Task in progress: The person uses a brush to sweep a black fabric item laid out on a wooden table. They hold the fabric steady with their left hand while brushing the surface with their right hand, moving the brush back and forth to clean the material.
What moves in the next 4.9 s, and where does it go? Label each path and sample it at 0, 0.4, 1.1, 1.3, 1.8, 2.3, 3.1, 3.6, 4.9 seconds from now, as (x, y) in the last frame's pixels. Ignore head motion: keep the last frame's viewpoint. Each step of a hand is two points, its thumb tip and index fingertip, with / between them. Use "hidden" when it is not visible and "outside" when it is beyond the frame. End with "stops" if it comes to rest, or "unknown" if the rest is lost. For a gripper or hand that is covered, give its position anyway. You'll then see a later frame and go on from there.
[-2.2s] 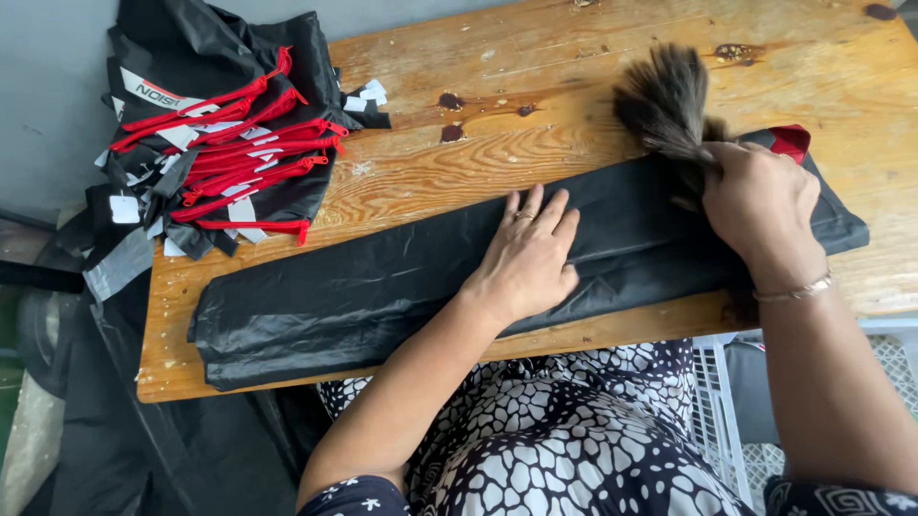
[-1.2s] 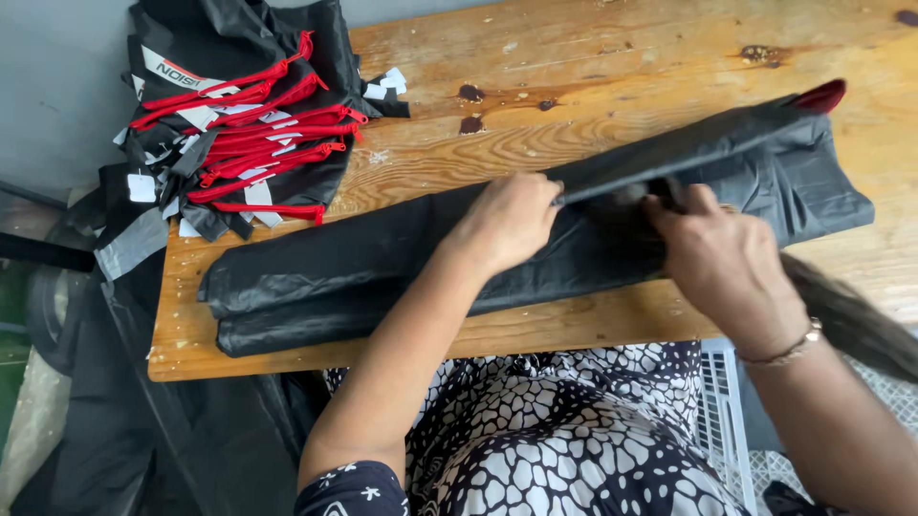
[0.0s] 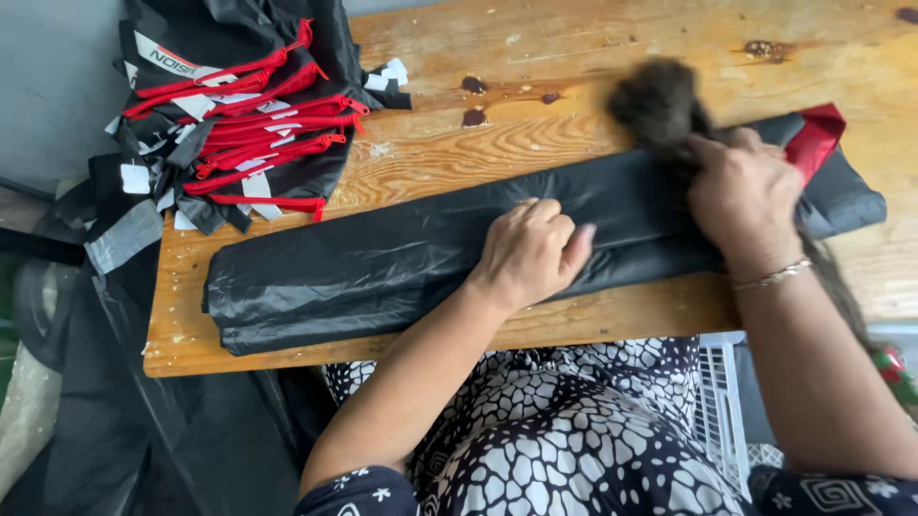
feather duster with green and red handle: (775, 236) (700, 273) (791, 248) (679, 283) (857, 232) (683, 280) (679, 280) (845, 239) (619, 293)
long folded black fabric with red corner: (538, 241) (579, 236) (583, 234) (584, 231) (675, 221) (677, 220) (671, 221) (673, 222) (663, 227)
left hand: (592, 235)/(556, 246) (543, 238)/(516, 163) (547, 231)/(518, 166) (548, 227)/(504, 164) (539, 216)/(510, 166) (534, 232)/(509, 179) (542, 231)/(506, 185) (511, 213)/(482, 167) (464, 207)/(429, 165)
right hand: (703, 164)/(685, 140) (609, 196)/(585, 165) (741, 173)/(719, 135) (571, 222)/(558, 186) (794, 177)/(781, 142) (583, 217)/(560, 189) (573, 218)/(559, 184) (800, 191)/(787, 163) (509, 238)/(491, 220)

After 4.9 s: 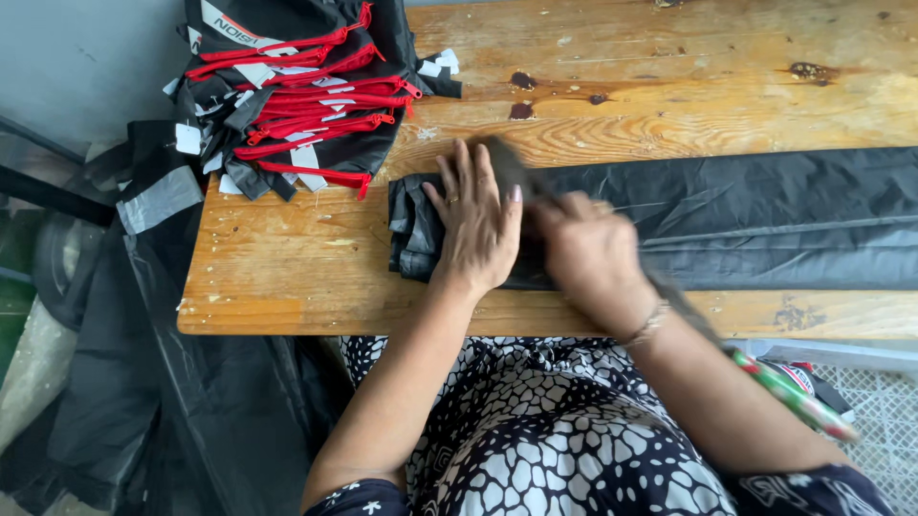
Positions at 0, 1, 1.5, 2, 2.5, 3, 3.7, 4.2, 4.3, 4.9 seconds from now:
feather duster with green and red handle: (660, 287) (697, 285) (777, 278) (684, 284) (707, 292) (779, 286) (820, 277) (804, 278) (876, 270) (790, 271)
long folded black fabric with red corner: (714, 222) (720, 218) (720, 221) (720, 221) (729, 216) (733, 216) (728, 215) (728, 216) (732, 215) (675, 222)
left hand: (515, 190)/(482, 148) (529, 195)/(506, 157) (538, 199)/(505, 152) (553, 212)/(515, 155) (558, 214)/(527, 169) (553, 217)/(526, 170) (551, 222)/(523, 172) (547, 233)/(526, 201) (550, 232)/(528, 201) (549, 254)/(541, 202)
right hand: (552, 226)/(535, 208) (610, 211)/(602, 190) (699, 201)/(689, 174) (552, 240)/(556, 243) (608, 219)/(589, 198) (700, 201)/(684, 185) (757, 189)/(743, 173) (719, 174)/(706, 175) (810, 169)/(804, 170) (695, 197)/(674, 177)

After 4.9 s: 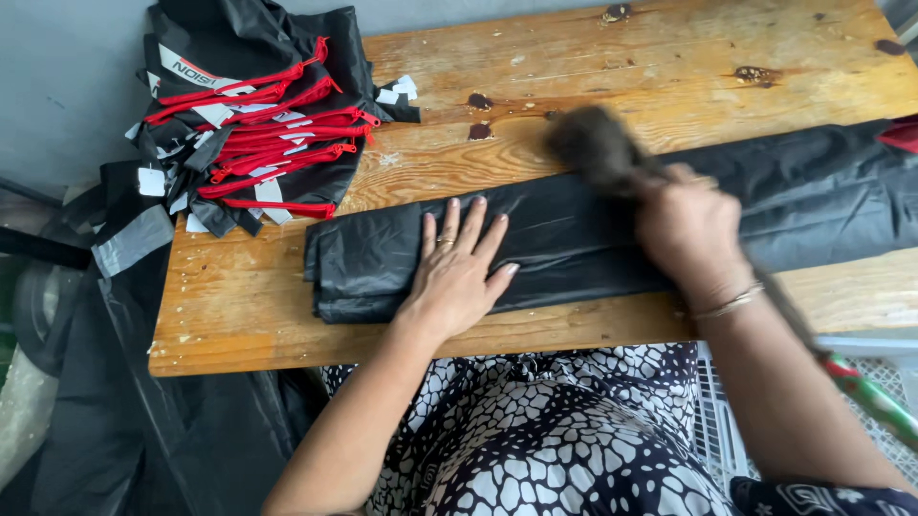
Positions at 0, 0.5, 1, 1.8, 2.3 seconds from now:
feather duster with green and red handle: (746, 269) (703, 292) (795, 272) (704, 167) (596, 155)
long folded black fabric with red corner: (631, 229) (595, 240) (551, 263) (540, 274) (540, 270)
left hand: (513, 269)/(502, 219) (577, 230)/(542, 172) (547, 248)/(506, 194) (563, 254)/(561, 209) (564, 256)/(567, 224)
right hand: (652, 201)/(632, 183) (588, 226)/(582, 199) (713, 194)/(698, 178) (592, 168)/(560, 168) (539, 189)/(539, 106)

